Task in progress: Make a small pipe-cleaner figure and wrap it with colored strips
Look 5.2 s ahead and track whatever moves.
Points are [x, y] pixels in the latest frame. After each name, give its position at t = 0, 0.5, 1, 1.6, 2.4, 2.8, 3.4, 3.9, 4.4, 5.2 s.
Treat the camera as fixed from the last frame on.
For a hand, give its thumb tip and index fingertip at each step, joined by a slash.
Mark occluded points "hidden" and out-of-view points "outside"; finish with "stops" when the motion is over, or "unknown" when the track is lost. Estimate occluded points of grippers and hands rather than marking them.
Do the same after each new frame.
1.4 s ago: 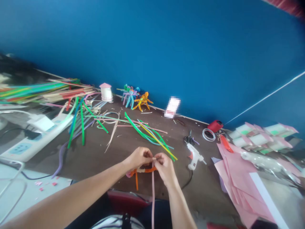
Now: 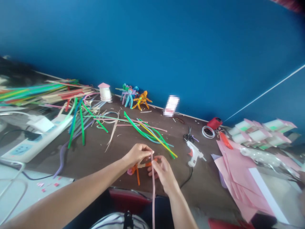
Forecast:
orange pipe-cleaner figure: [141, 166] [141, 168] [143, 174] [143, 172] [142, 172] [143, 172] [144, 173] [145, 171] [146, 170] [152, 167]
pink pipe cleaner: [154, 186] [161, 168] [162, 158] [157, 158] [156, 158] [191, 183] [157, 159] [157, 154] [158, 154] [161, 159]
left hand: [154, 153]/[153, 153] [152, 157]/[154, 157] [154, 165]/[156, 167] [155, 156]/[154, 158] [155, 156]/[154, 159] [154, 159]/[154, 161] [157, 160]/[155, 162] [157, 155]/[155, 158] [158, 153]/[154, 157] [154, 159]/[154, 161]
right hand: [153, 162]/[154, 160] [160, 168]/[155, 167] [162, 157]/[160, 162] [159, 165]/[157, 171] [158, 165]/[156, 167] [158, 166]/[155, 167] [158, 157]/[159, 165] [158, 155]/[156, 161] [156, 157]/[154, 165] [163, 161]/[159, 164]

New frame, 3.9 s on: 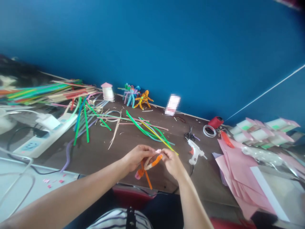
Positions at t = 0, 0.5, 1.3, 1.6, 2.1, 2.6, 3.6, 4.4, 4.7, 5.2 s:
orange pipe-cleaner figure: [147, 167] [148, 166] [154, 164] [149, 167] [147, 165] [149, 161] [150, 164] [151, 172] [150, 165] [151, 165]
pink pipe cleaner: [159, 151] [159, 151] [162, 156] [161, 156] [161, 151] [162, 150] [161, 152] [161, 161] [159, 153] [160, 163]
left hand: [158, 152]/[156, 155] [159, 150]/[156, 154] [156, 156]/[156, 158] [157, 155]/[157, 158] [156, 155]/[160, 153] [158, 152]/[158, 156] [160, 152]/[160, 156] [157, 161]/[159, 166] [156, 152]/[156, 156] [155, 156]/[154, 160]
right hand: [159, 152]/[158, 158] [158, 154]/[155, 162] [164, 158]/[160, 161] [160, 153]/[159, 160] [159, 152]/[156, 159] [163, 153]/[158, 156] [163, 165]/[156, 155] [163, 157]/[162, 161] [157, 154]/[155, 163] [159, 162]/[157, 166]

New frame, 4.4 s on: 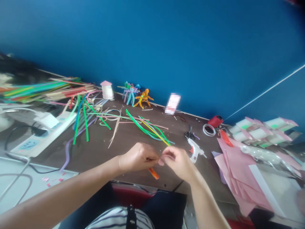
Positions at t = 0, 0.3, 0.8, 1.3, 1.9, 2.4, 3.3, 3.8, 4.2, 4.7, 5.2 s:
orange pipe-cleaner figure: [152, 171] [150, 164] [152, 163] [147, 166] [148, 173] [150, 168] [147, 166] [146, 164] [146, 162] [153, 161] [153, 164]
pink pipe cleaner: [162, 160] [159, 152] [160, 162] [158, 160] [160, 165] [158, 155] [159, 155] [160, 153] [160, 152] [162, 150] [165, 161]
left hand: [157, 160]/[159, 165] [156, 151]/[156, 155] [156, 155]/[154, 159] [152, 157]/[154, 160] [155, 163]/[156, 165] [154, 154]/[156, 157] [156, 153]/[155, 156] [156, 154]/[157, 154] [157, 152]/[156, 156] [156, 149]/[156, 153] [162, 157]/[162, 160]
right hand: [164, 156]/[162, 160] [157, 153]/[155, 162] [159, 161]/[157, 165] [159, 159]/[161, 162] [157, 156]/[160, 162] [152, 160]/[153, 170] [155, 155]/[153, 161] [157, 155]/[156, 163] [158, 154]/[160, 164] [156, 155]/[154, 161] [165, 153]/[166, 156]

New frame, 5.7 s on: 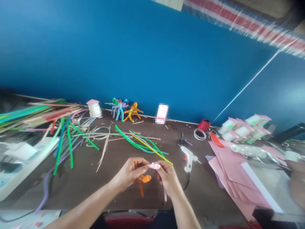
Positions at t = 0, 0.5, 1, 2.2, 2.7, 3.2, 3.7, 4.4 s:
orange pipe-cleaner figure: [142, 177] [145, 178] [144, 185] [143, 188] [140, 182] [141, 177] [144, 181] [139, 187]
pink pipe cleaner: [155, 167] [153, 166] [155, 175] [154, 180] [153, 169] [154, 166] [155, 168] [154, 178]
left hand: [151, 166]/[151, 170] [145, 166]/[149, 168] [146, 172]/[148, 176] [148, 176]/[148, 180] [147, 170]/[147, 172] [149, 169]/[147, 174] [148, 168]/[150, 170] [147, 177]/[148, 178]
right hand: [154, 163]/[153, 171] [149, 175]/[150, 184] [155, 174]/[155, 179] [154, 174]/[155, 178] [149, 170]/[147, 174] [151, 169]/[149, 171] [150, 170]/[149, 181] [153, 173]/[155, 176]

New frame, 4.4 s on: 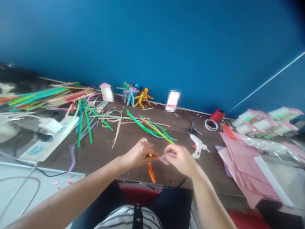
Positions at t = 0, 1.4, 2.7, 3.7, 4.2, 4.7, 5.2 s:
orange pipe-cleaner figure: [150, 165] [155, 160] [155, 156] [151, 160] stops
pink pipe cleaner: [164, 159] [163, 151] [164, 147] [162, 154] [160, 151] stops
left hand: [158, 158]/[159, 159] [157, 150]/[158, 152] [156, 146]/[159, 148] [158, 153]/[157, 156] [156, 154]/[154, 156] stops
right hand: [164, 155]/[165, 158] [157, 157]/[156, 162] [157, 156]/[159, 163] [164, 146]/[162, 149] [160, 153]/[159, 155] [160, 155]/[161, 159] [164, 151]/[163, 153]

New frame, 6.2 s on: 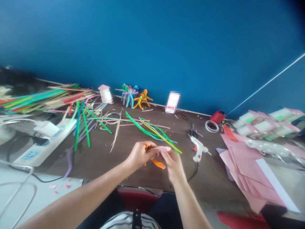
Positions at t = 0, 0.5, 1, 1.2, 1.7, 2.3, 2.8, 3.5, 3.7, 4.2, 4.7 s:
orange pipe-cleaner figure: [153, 159] [155, 159] [149, 148] [149, 151] [154, 158] [164, 137] [152, 143] [151, 145] stops
pink pipe cleaner: [164, 149] [165, 148] [162, 141] [164, 143] [163, 150] [175, 143] [160, 148] [161, 158] [160, 159] [158, 144] [161, 148]
left hand: [159, 149]/[158, 152] [161, 150]/[161, 153] [157, 143]/[155, 148] [158, 146]/[156, 149] [161, 151]/[161, 153] [153, 143]/[156, 148] [162, 145]/[161, 149] [161, 150]/[162, 151] [159, 150]/[158, 151] [158, 144]/[155, 149] [158, 145]/[157, 150]
right hand: [161, 149]/[157, 153] [165, 147]/[162, 154] [167, 151]/[166, 147] [164, 152]/[160, 144] [163, 149]/[163, 149] [175, 144]/[175, 142] [164, 153]/[163, 149] [162, 149]/[164, 157] [161, 147]/[163, 158] [160, 153]/[158, 148] [161, 150]/[159, 150]

